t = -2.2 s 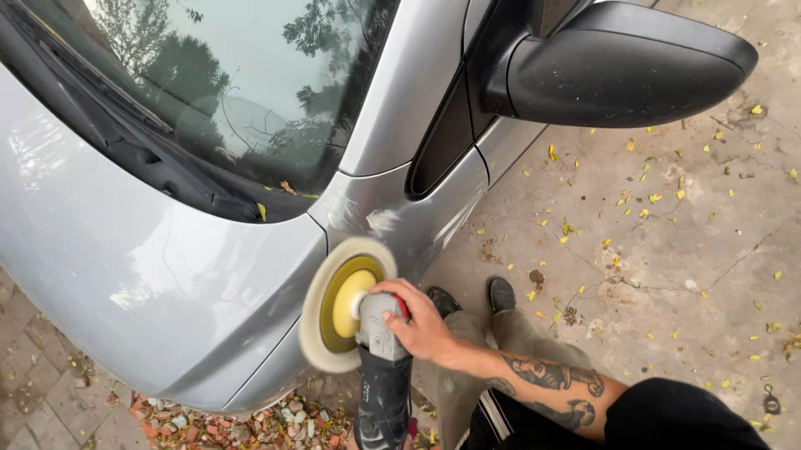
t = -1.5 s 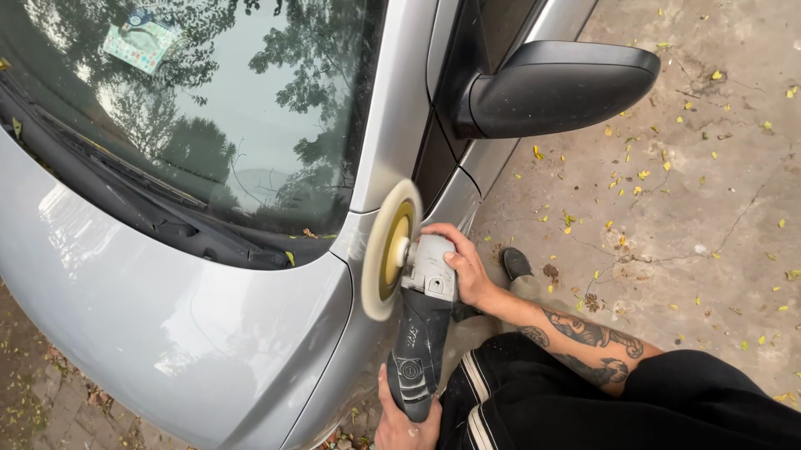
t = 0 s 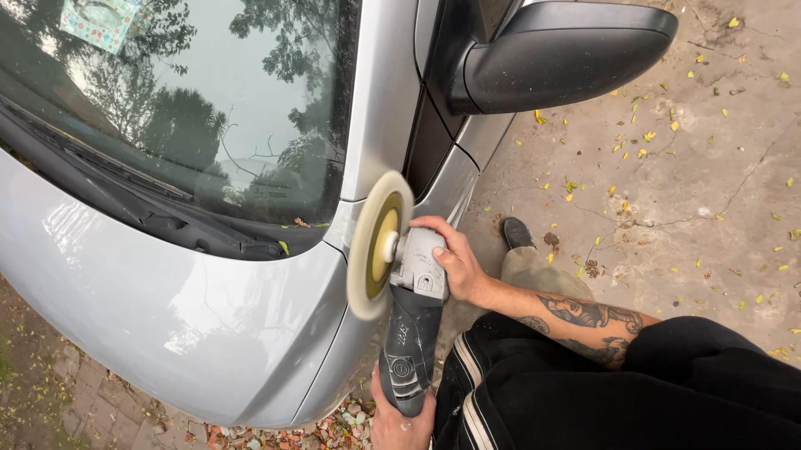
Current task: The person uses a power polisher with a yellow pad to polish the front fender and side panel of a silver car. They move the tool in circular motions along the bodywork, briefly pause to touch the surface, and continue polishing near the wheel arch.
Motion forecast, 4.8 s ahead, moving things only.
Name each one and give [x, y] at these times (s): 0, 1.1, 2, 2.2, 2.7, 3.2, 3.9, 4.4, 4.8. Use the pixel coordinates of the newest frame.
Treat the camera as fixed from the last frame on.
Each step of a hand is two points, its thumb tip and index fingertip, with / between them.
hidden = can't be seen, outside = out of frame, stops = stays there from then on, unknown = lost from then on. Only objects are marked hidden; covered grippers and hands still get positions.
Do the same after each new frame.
power polisher with yellow pad: [411, 283] [438, 267] [406, 262] [404, 259] [391, 272] [388, 265] [373, 286] [372, 263] [385, 280]
left hand: [429, 395]/[373, 367] [483, 381]/[453, 344] [443, 369]/[412, 336] [423, 367]/[388, 332] [402, 382]/[364, 346] [393, 374]/[359, 337] [388, 392]/[356, 356] [386, 363]/[353, 333] [390, 381]/[354, 350]
right hand: [438, 258]/[413, 225] [410, 237]/[413, 214] [401, 237]/[391, 218] [411, 232]/[402, 206] [398, 245]/[387, 219] [394, 239]/[386, 213] [367, 256]/[364, 235] [366, 233]/[363, 210] [390, 253]/[383, 227]

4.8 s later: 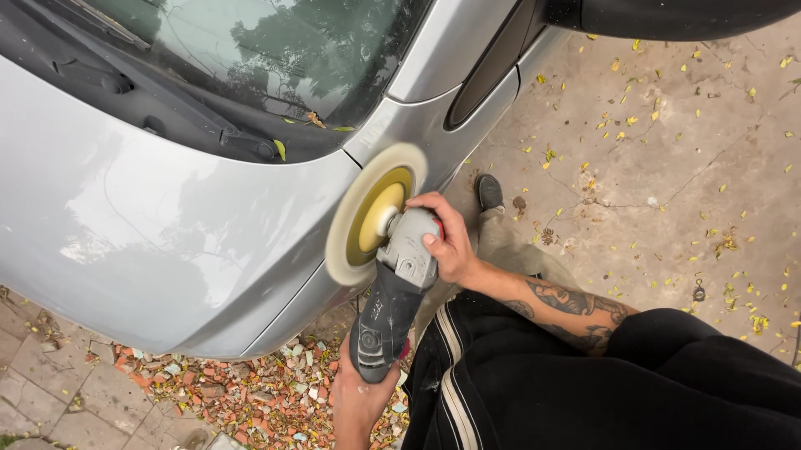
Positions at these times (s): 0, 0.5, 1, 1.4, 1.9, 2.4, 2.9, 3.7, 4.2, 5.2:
power polisher with yellow pad: [399, 262] [409, 254] [407, 271] [439, 241] [366, 298] [480, 218] [417, 285] [486, 219] [509, 188] [528, 186]
left hand: [397, 367]/[351, 333] [419, 364]/[368, 334] [419, 375]/[386, 340] [443, 340]/[411, 309] [406, 386]/[377, 366] [484, 312]/[443, 281] [452, 364]/[410, 350] [483, 319]/[447, 289] [501, 297]/[460, 261] [542, 291]/[496, 250]
right hand: [425, 241]/[409, 204] [436, 230]/[416, 198] [420, 244]/[418, 211] [463, 210]/[453, 182] [369, 276]/[363, 241] [505, 182]/[495, 159] [425, 261]/[411, 238] [516, 187]/[502, 165] [544, 152]/[528, 130] [539, 154]/[544, 123]

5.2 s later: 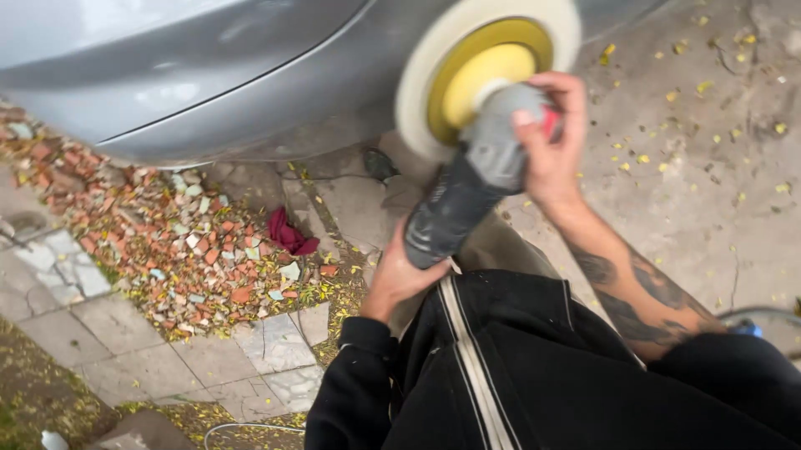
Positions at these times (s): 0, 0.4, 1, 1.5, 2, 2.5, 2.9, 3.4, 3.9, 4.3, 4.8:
power polisher with yellow pad: [483, 150] [415, 186] [393, 187] [448, 175] [403, 193] [326, 221] [361, 179] [340, 129] [318, 98] [244, 147] [686, 152]
left hand: [455, 266]/[423, 211] [418, 276]/[369, 230] [415, 294]/[362, 241] [441, 290]/[399, 232] [392, 292]/[347, 244] [333, 316]/[280, 282] [363, 289]/[311, 237] [339, 300]/[293, 230] [321, 291]/[280, 212] [284, 319]/[232, 263] [474, 305]/[485, 196]
right hand: [515, 112]/[532, 78] [421, 159]/[431, 126] [375, 164]/[389, 125] [441, 136]/[459, 101] [412, 170]/[418, 137] [331, 199]/[328, 171] [365, 149]/[368, 111] [298, 90]/outside [273, 28]/outside [173, 103]/[181, 24] [774, 127]/outside

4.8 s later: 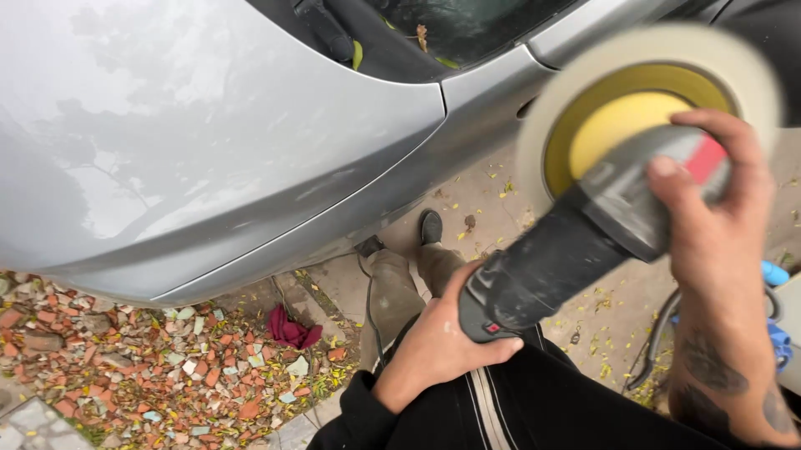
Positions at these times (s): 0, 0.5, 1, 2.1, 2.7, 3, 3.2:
power polisher with yellow pad: [616, 200] [671, 255] [569, 286] [443, 349] [428, 345] [434, 346] [439, 344]
left hand: [508, 351]/[487, 260] [531, 340]/[521, 263] [494, 379]/[486, 319] [464, 416]/[458, 361] [451, 408]/[445, 361] [457, 407]/[454, 369] [458, 409]/[454, 367]
right hand: [660, 175]/[683, 123] [731, 246]/[755, 222] [621, 287]/[633, 245] [380, 188]/[349, 135] [410, 172]/[348, 160] [415, 169]/[343, 154] [405, 173]/[335, 157]

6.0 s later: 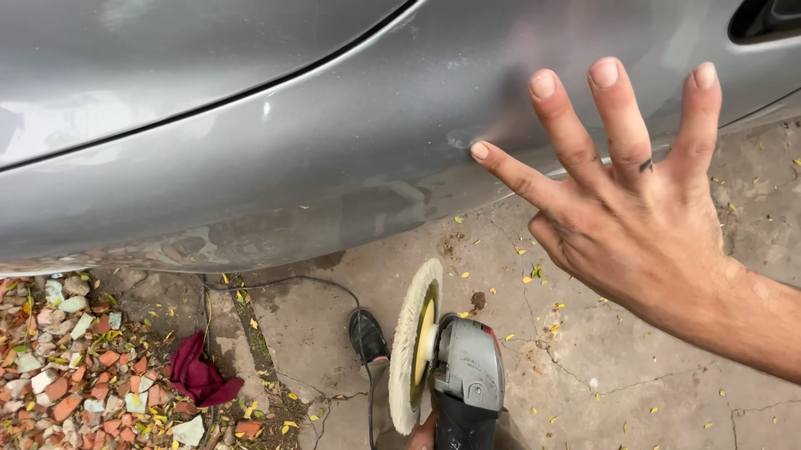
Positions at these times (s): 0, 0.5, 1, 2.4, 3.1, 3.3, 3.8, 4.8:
power polisher with yellow pad: hidden hidden [465, 380] [480, 393] [476, 379] [471, 380] outside outside
right hand: [556, 186]/[480, 121] [571, 176]/[489, 113] [572, 180]/[481, 109] [477, 176]/[515, 59] [558, 89]/[594, 17] [571, 250]/[574, 188] outside outside

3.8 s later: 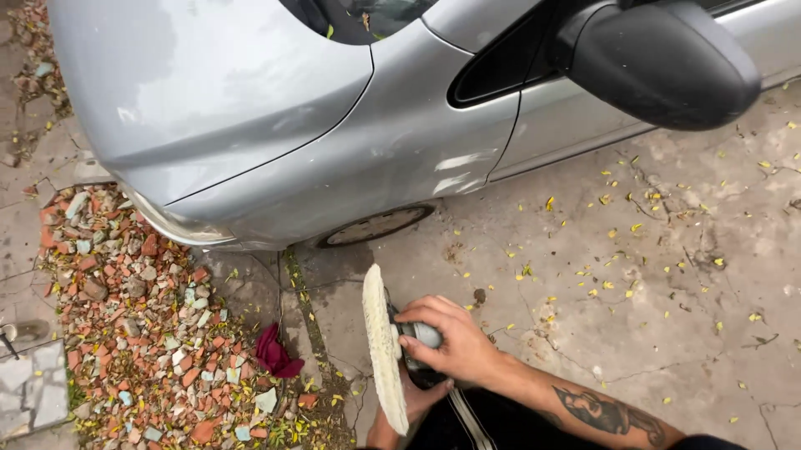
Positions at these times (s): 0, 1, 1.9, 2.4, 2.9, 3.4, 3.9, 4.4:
power polisher with yellow pad: [413, 352] [541, 414] [736, 447] outside [685, 408] [557, 306] [500, 268] [479, 268]
left hand: [449, 379]/[425, 334] [493, 425]/[485, 367] outside unknown
right hand: [404, 341]/[398, 319] outside/[600, 413] outside outside [760, 443]/[756, 423] [536, 300]/[528, 298] [467, 261]/[460, 259] [438, 282]/[432, 277]

